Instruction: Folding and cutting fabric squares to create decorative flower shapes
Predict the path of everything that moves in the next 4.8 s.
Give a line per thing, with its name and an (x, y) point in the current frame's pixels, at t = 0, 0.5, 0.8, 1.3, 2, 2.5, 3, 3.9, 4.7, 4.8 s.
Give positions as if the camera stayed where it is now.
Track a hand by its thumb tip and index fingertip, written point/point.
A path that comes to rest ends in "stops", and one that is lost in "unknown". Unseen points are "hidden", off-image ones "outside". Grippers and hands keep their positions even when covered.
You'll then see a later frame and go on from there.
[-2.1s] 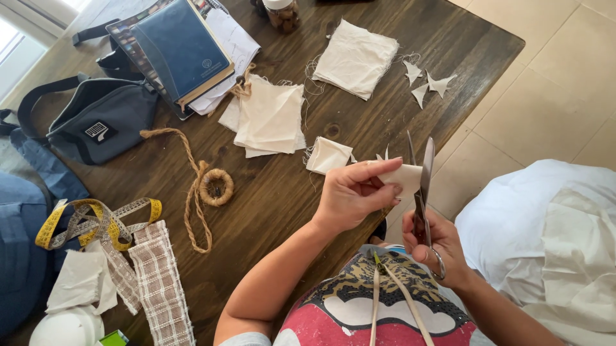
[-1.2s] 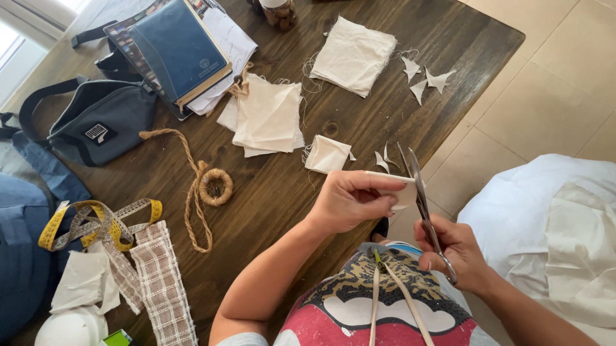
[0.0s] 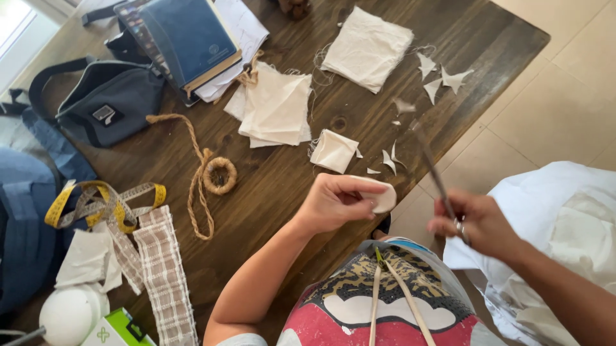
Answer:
metal scissors: (438, 183) (379, 146) (407, 68) (382, 96) (368, 131) stops
folded cream fabric piece: (382, 196) (239, 244) (232, 240) (220, 232) stops
cream fabric piece for a flower: (334, 151) (334, 151) (334, 151) (332, 152) (318, 200) (321, 198) (325, 203) stops
small cream fabric scraps: (390, 159) (384, 161) (399, 136) (419, 103) stops
left hand: (379, 205)/(384, 185) (243, 256)/(233, 219) (231, 217)/(227, 197) (343, 174)/(331, 161) (315, 210)/(315, 209) (315, 192)/(316, 186) (332, 180)/(324, 179) (331, 177)/(321, 178) (319, 218)/(329, 192) (319, 226)/(329, 192)
right hand: (425, 229)/(436, 220) (365, 176)/(392, 145) (408, 90)/(421, 80) (373, 120)/(388, 117) (391, 161)/(387, 127) (329, 226)/(320, 209) (330, 225)/(323, 208) (312, 235)/(331, 189) (330, 222)/(324, 209) (331, 220)/(325, 209)

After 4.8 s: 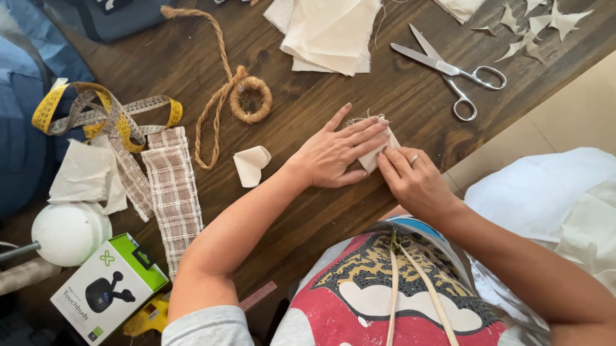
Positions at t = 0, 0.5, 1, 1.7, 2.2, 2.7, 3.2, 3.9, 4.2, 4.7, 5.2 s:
metal scissors: (447, 69) (447, 69) (447, 69) (447, 69) (447, 69) (447, 69) (447, 69) (447, 69) (447, 69) (452, 101) (458, 143)
cream fabric piece for a flower: (377, 149) (378, 130) (376, 132) (377, 133) (382, 135) (380, 132) (382, 135) (376, 116) (381, 105) (380, 93) (386, 94)
left hand: (370, 173)/(390, 136) (375, 139)/(378, 121) (370, 128)/(353, 134) (367, 126)/(354, 132) (369, 120)/(357, 126) (369, 117)/(357, 124) (369, 117)/(356, 122) (370, 131)/(348, 132) (393, 127)/(388, 112) (385, 110)/(381, 102) (388, 113)/(383, 86)
right hand: (385, 168)/(378, 155) (386, 131)/(392, 132) (384, 135)/(393, 138) (386, 139)/(387, 141) (397, 149)/(398, 150) (388, 138)/(401, 143) (383, 127)/(382, 121) (380, 120)/(385, 110) (395, 113)/(400, 111) (464, 134)/(469, 111) (447, 194)/(439, 173)

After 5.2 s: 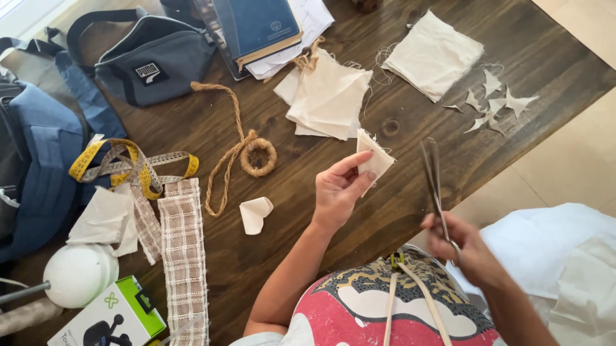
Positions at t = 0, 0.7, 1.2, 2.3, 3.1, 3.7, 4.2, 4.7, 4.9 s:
metal scissors: (437, 202) (405, 200) (406, 204) (417, 204) (429, 210) (437, 216) (436, 210) stops
cream fabric piece for a flower: (373, 159) (386, 166) (390, 167) (402, 172) (417, 177) (428, 176) (426, 173) stops
left hand: (374, 176)/(369, 155) (391, 186)/(384, 161) (393, 188)/(389, 161) (403, 192)/(401, 173) (419, 200)/(420, 179) (425, 197)/(427, 176) (425, 194)/(427, 173) (422, 189)/(423, 170) (420, 197)/(423, 179)
right hand: (429, 248)/(422, 228) (404, 238)/(384, 217) (402, 242)/(386, 222) (414, 247)/(395, 223) (417, 257)/(409, 229) (431, 274)/(407, 218) (425, 249)/(416, 232) (416, 251)/(418, 241) (423, 249)/(419, 227)

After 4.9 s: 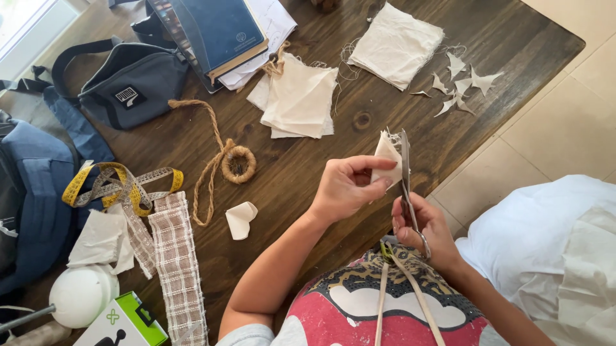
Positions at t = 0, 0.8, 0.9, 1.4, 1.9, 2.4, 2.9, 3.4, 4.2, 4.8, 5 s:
metal scissors: (405, 192) (413, 193) (412, 196) (418, 197) (426, 202) (426, 195) (430, 195) (434, 198) (432, 201) (428, 197) (427, 195)
cream fabric piece for a flower: (387, 161) (394, 162) (393, 163) (399, 168) (409, 177) (410, 165) (415, 170) (418, 177) (412, 179) (407, 179) (406, 177)
left hand: (387, 185)/(388, 167) (394, 185)/(397, 167) (392, 186)/(396, 168) (395, 187)/(402, 172) (405, 194)/(416, 180) (406, 172)/(399, 145) (416, 170)/(412, 166) (420, 176)/(417, 172) (411, 180)/(414, 176) stops
right hand: (395, 235)/(393, 214) (396, 238)/(400, 224) (395, 244)/(401, 231) (406, 243)/(408, 226) (420, 252)/(413, 227) (408, 245)/(410, 228) (418, 242)/(411, 220) (431, 251)/(417, 220) (427, 249)/(428, 231) (422, 246)/(429, 227) (422, 245)/(425, 223)

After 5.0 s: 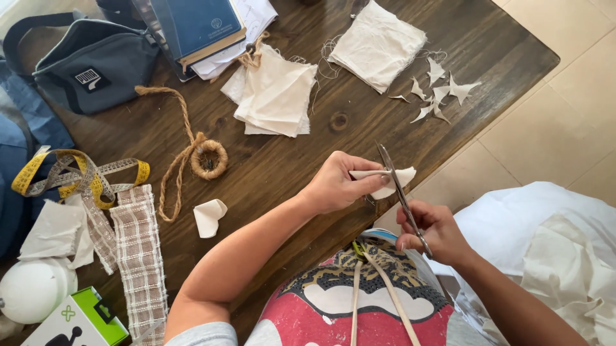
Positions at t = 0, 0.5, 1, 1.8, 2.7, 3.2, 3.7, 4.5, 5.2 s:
metal scissors: (401, 199) (399, 202) (392, 189) (397, 70) (302, 179) (302, 239) (299, 234) (356, 215) (253, 235)
cream fabric piece for a flower: (381, 181) (376, 186) (362, 190) (292, 211) (285, 223) (278, 229) (278, 230) (296, 223) (267, 262)
frayed cream fabric offcut: hidden hidden (373, 167) (416, 81) (393, 108) (393, 108) (393, 108) (393, 108) hidden
left hand: (384, 182)/(388, 178) (378, 187)/(383, 181) (367, 190)/(370, 184) (302, 210)/(299, 216) (291, 216)/(293, 210) (284, 228)/(290, 227) (289, 226)/(297, 223) (304, 220)/(308, 217) (268, 255)/(261, 255)
right hand: (393, 249)/(398, 227) (394, 250)/(402, 231) (383, 228)/(393, 220) (384, 111)/(375, 96) (288, 207)/(310, 191) (330, 269)/(331, 226) (327, 259)/(330, 223) (352, 237)/(366, 232) (270, 263)/(277, 241)

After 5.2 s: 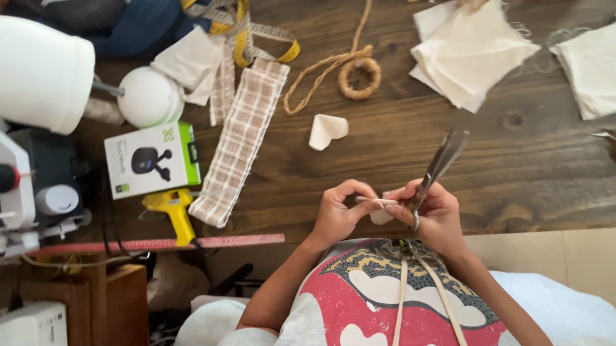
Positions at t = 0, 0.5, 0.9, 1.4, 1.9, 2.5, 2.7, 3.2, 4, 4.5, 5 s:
metal scissors: (427, 181) (412, 158) (481, 153) (473, 151) stops
cream fabric piece for a flower: (379, 209) (339, 178) (344, 179) (354, 189) (366, 180) (360, 169) (361, 168) (354, 188) (341, 189) (346, 182) (354, 177)
left hand: (383, 203)/(376, 199) (342, 193)/(335, 166) (327, 190)/(331, 183) (346, 184)/(344, 180) (346, 173)/(347, 159) (325, 173)/(340, 158) (344, 196)/(349, 172) (350, 195)/(346, 194) (355, 198)/(350, 191) (359, 195)/(358, 170) (369, 199)/(360, 173)
right hand: (383, 211)/(402, 197) (399, 189)/(410, 172) (489, 178)/(498, 154) (354, 192)/(370, 174) (380, 175)/(379, 174) (369, 171)/(373, 166) (372, 170)/(378, 164) (369, 180)/(373, 180) (353, 190)/(355, 191) (339, 212)/(359, 180) (356, 205)/(366, 188)

